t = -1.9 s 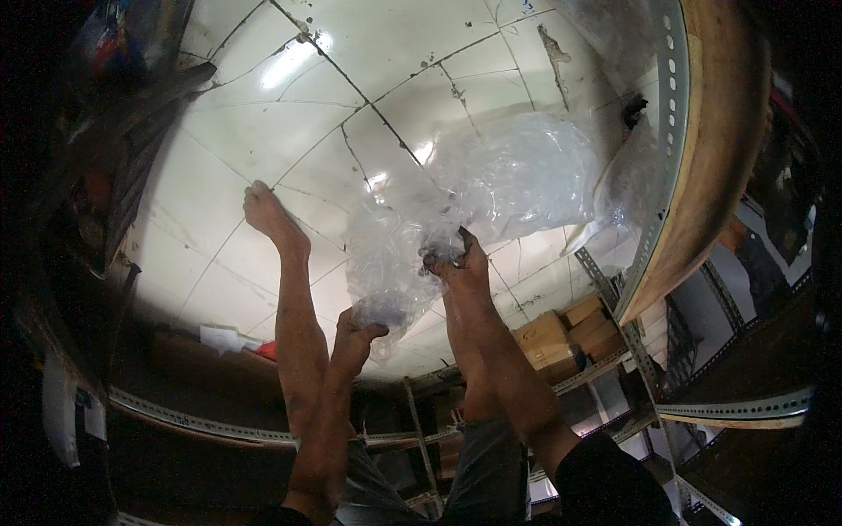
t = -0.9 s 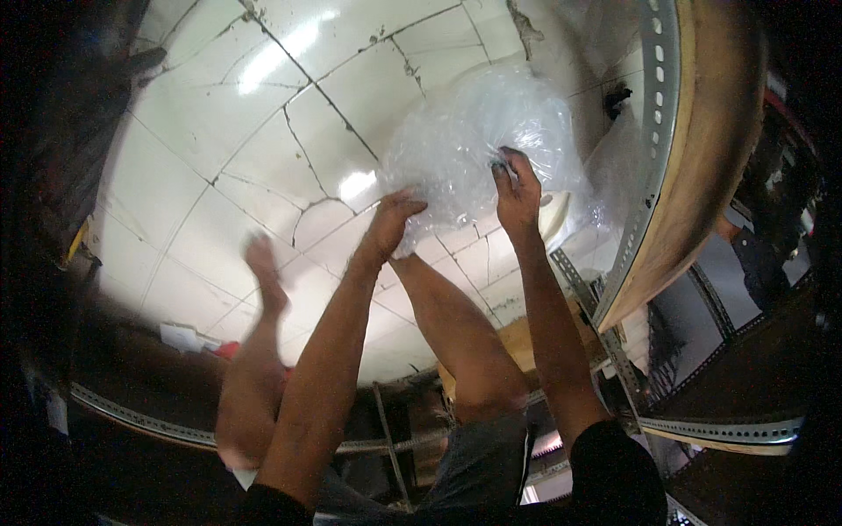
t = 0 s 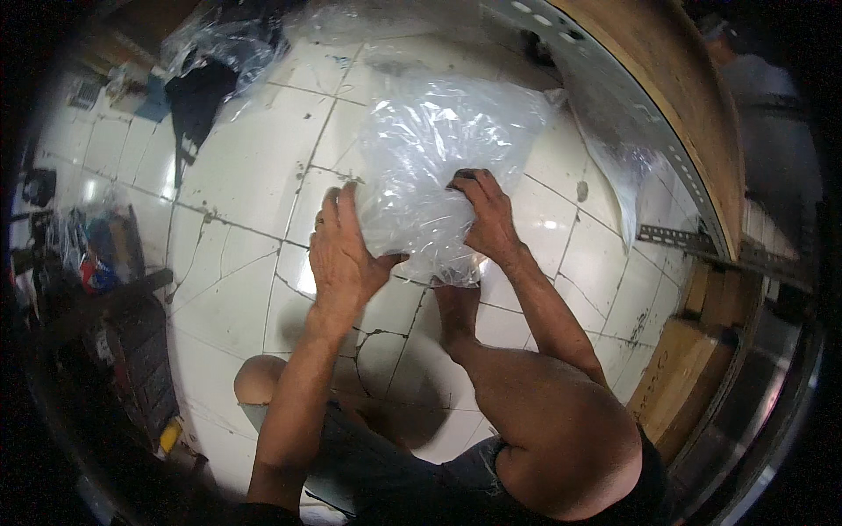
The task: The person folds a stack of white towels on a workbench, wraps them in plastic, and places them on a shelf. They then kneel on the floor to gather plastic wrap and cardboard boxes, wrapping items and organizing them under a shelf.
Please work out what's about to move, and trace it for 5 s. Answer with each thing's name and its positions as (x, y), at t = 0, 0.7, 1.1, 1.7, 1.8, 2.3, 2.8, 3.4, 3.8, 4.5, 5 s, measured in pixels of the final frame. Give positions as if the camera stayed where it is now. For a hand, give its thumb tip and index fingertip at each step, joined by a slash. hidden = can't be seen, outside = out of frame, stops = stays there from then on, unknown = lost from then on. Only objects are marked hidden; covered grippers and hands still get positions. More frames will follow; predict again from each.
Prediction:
bundle of clear plastic bags: (441, 164) (461, 122) (469, 125) (469, 125) (469, 125) (469, 125) (469, 125) (491, 151) (485, 160) (484, 147) (486, 153)
crumpled clear plastic sheet: (618, 158) (618, 158) (615, 141) (607, 177) (610, 174) (590, 165) (601, 198) stops
left hand: (379, 238)/(367, 215) (438, 255)/(421, 184) (461, 240)/(435, 166) (459, 210)/(402, 156) (465, 217)/(412, 155) (427, 217)/(381, 155) (452, 253)/(429, 177) (426, 239)/(407, 191) (440, 219)/(424, 216) (445, 223)/(432, 220) (446, 223)/(431, 220)
right hand: (458, 218)/(452, 185) (499, 141)/(528, 94) (643, 147)/(641, 140) (605, 176)/(629, 166) (594, 150)/(613, 135) (564, 166)/(592, 143) (534, 309)/(535, 285) (534, 198)/(518, 149) (472, 293)/(460, 272) (464, 200)/(470, 182) (469, 181)/(479, 166)

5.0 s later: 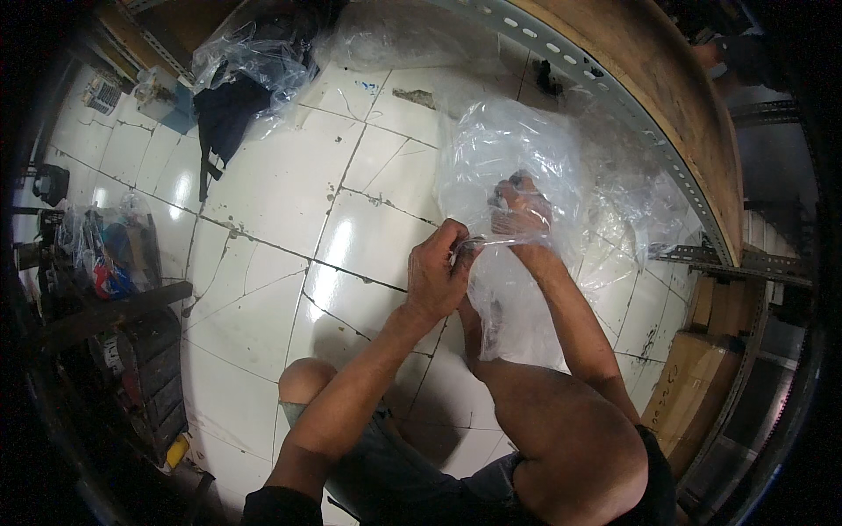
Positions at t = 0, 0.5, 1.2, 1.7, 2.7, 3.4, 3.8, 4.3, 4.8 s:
bundle of clear plastic bags: (510, 178) (504, 188) (506, 190) (493, 175) hidden (433, 203) stops
large clear plastic bag: hidden (498, 312) (597, 293) (667, 277) (380, 236) (309, 202) (260, 224) (300, 204) (296, 227)
left hand: (479, 242)/(464, 240) (455, 227)/(444, 224) (457, 219)/(436, 209) (492, 289)/(494, 255) (317, 210)/(298, 181) (297, 283)/(304, 265) (190, 300)/(163, 282) (249, 307)/(241, 301) (218, 319)/(212, 308)
right hand: (494, 205)/(502, 191) (505, 303)/(499, 288) (705, 300)/(694, 287) (746, 327)/(750, 292) (481, 425)/(453, 425) (439, 227)/(431, 161) (407, 191)/(386, 146) (445, 208)/(429, 193) (428, 315)/(423, 306)

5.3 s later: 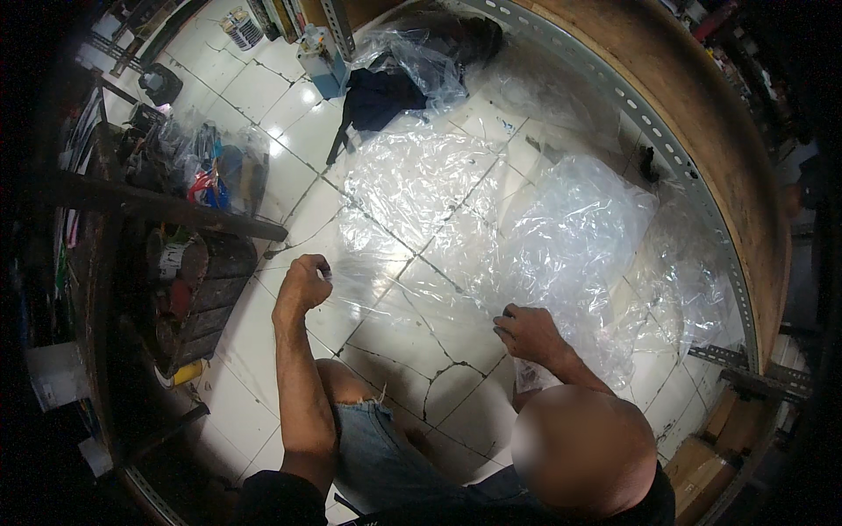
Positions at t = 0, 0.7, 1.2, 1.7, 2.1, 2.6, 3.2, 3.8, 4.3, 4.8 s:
bundle of clear plastic bags: (576, 239) (576, 239) (575, 232) (610, 218) (626, 232) (626, 232) (626, 232) hidden hidden hidden
large clear plastic bag: (418, 224) (363, 229) (371, 248) (369, 246) (352, 256) hidden hidden hidden hidden hidden
left hand: (322, 287)/(324, 278) (261, 327)/(262, 308) (320, 344)/(309, 327) (313, 336)/(304, 331) (268, 343)/(254, 330) unknown
right hand: (500, 332)/(502, 326) (527, 291)/(514, 270) (513, 341)/(511, 287) (541, 298)/(560, 239) (520, 245)/(506, 226) unknown

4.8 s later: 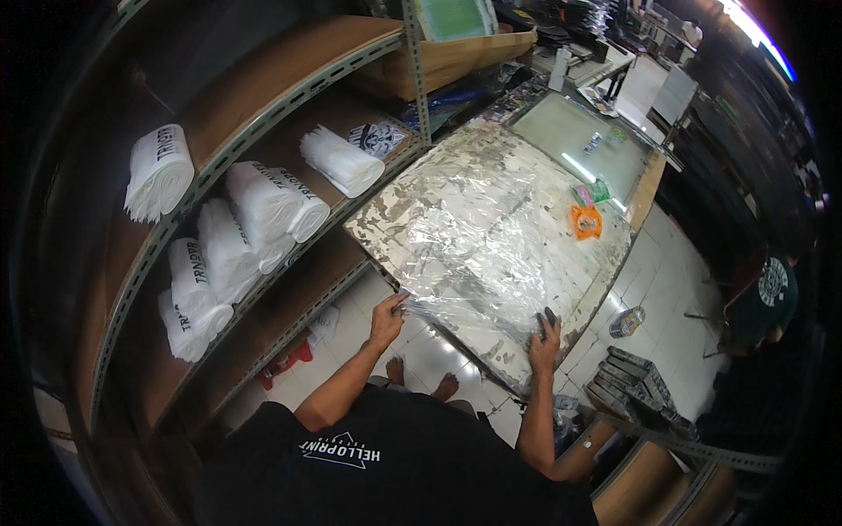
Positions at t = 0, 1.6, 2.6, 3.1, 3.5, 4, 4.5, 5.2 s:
large clear plastic bag: (474, 250) (473, 199) (473, 199) (499, 249) (508, 243) (517, 223) stops
rolled white printed bundle: (342, 160) (385, 170) (470, 258) (526, 415) (514, 381) (511, 305) (519, 231) (530, 197)
left hand: (404, 311)/(408, 293) (370, 198)/(366, 192) (450, 266)/(473, 203) (466, 306)/(482, 293) (505, 265)/(501, 263) (493, 277)/(498, 277) (491, 306)/(498, 301) (453, 292)/(466, 279)
right hand: (539, 336)/(541, 316) (375, 160)/(375, 139) (486, 290)/(492, 283) (503, 412)/(510, 405) (509, 390)/(512, 381) (527, 328)/(524, 318) (528, 246)/(526, 241) (527, 194)/(537, 208)

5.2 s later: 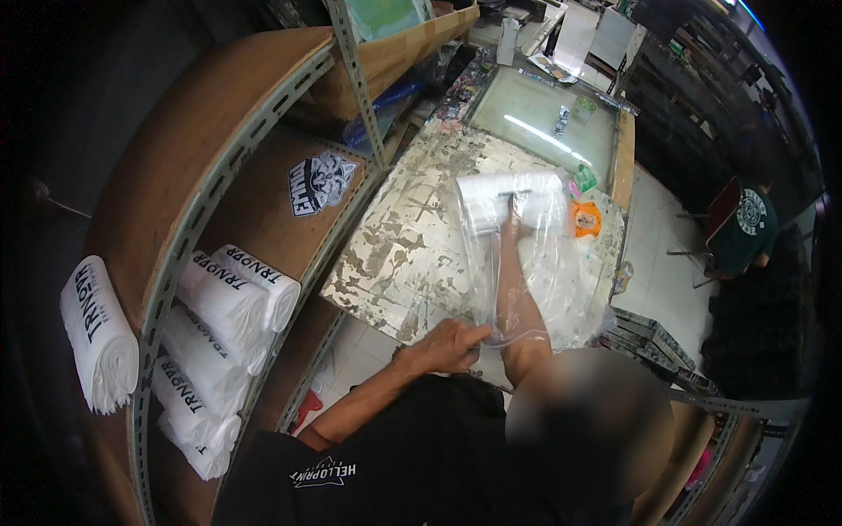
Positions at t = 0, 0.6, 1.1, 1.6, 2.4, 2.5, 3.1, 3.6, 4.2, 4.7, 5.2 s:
large clear plastic bag: (526, 256) (518, 265) (504, 249) (504, 249) (504, 249) (504, 249) (504, 249) (504, 249) (546, 255) (546, 262) (536, 247)
rolled white printed bundle: (220, 296) (220, 296) (220, 296) (245, 318) (300, 255) (301, 254) (303, 235) (550, 369) (532, 357) (533, 245) (530, 246)
left hand: (470, 349)/(481, 333) (466, 363)/(476, 339) (349, 337)/(343, 332) (305, 349)/(299, 336) (311, 276)/(291, 247) (315, 274)/(295, 242) (301, 277)/(274, 256) (460, 342)/(463, 299) (509, 319)/(521, 311) (501, 333)/(512, 330) (498, 322)/(506, 315)
right hand: (504, 197)/(514, 204) (501, 268)/(525, 250) (418, 359)/(407, 320) (218, 324)/(203, 286) (281, 238)/(287, 204) (280, 239)/(287, 204) (300, 238)/(311, 214) (553, 392)/(552, 378) (553, 368)/(539, 363) (525, 252)/(531, 236) (537, 249)/(532, 240)

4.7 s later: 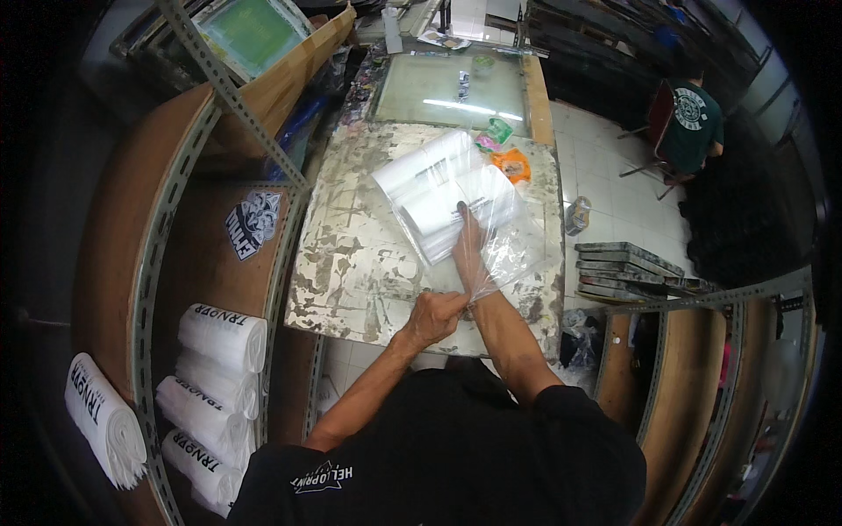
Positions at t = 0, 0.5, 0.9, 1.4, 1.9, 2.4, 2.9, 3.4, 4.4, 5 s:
large clear plastic bag: (467, 221) (452, 211) (439, 205) (455, 227) (456, 224) (456, 224) (456, 224) (459, 229) (555, 380) hidden
rolled white printed bundle: (460, 210) (461, 213) (501, 302) (586, 326) (274, 271) (233, 280) (226, 288) (226, 288) (226, 288) hidden
left hand: (452, 304)/(462, 297) (447, 294)/(451, 285) (436, 285)/(427, 270) (443, 295)/(423, 288) (362, 358)/(359, 353) (332, 361)/(331, 356) (355, 183)/(339, 177) (417, 170)/(414, 131) (504, 476)/(527, 479) (464, 503)/(471, 497)
right hand: (456, 220)/(457, 203) (469, 214)/(463, 207) (533, 302)/(523, 306) (556, 315)/(544, 307) (291, 272)/(277, 237) (235, 280)/(242, 256) (527, 273)/(547, 259) (496, 449)/(508, 459) (368, 471)/(362, 468) (354, 498)/(352, 494)

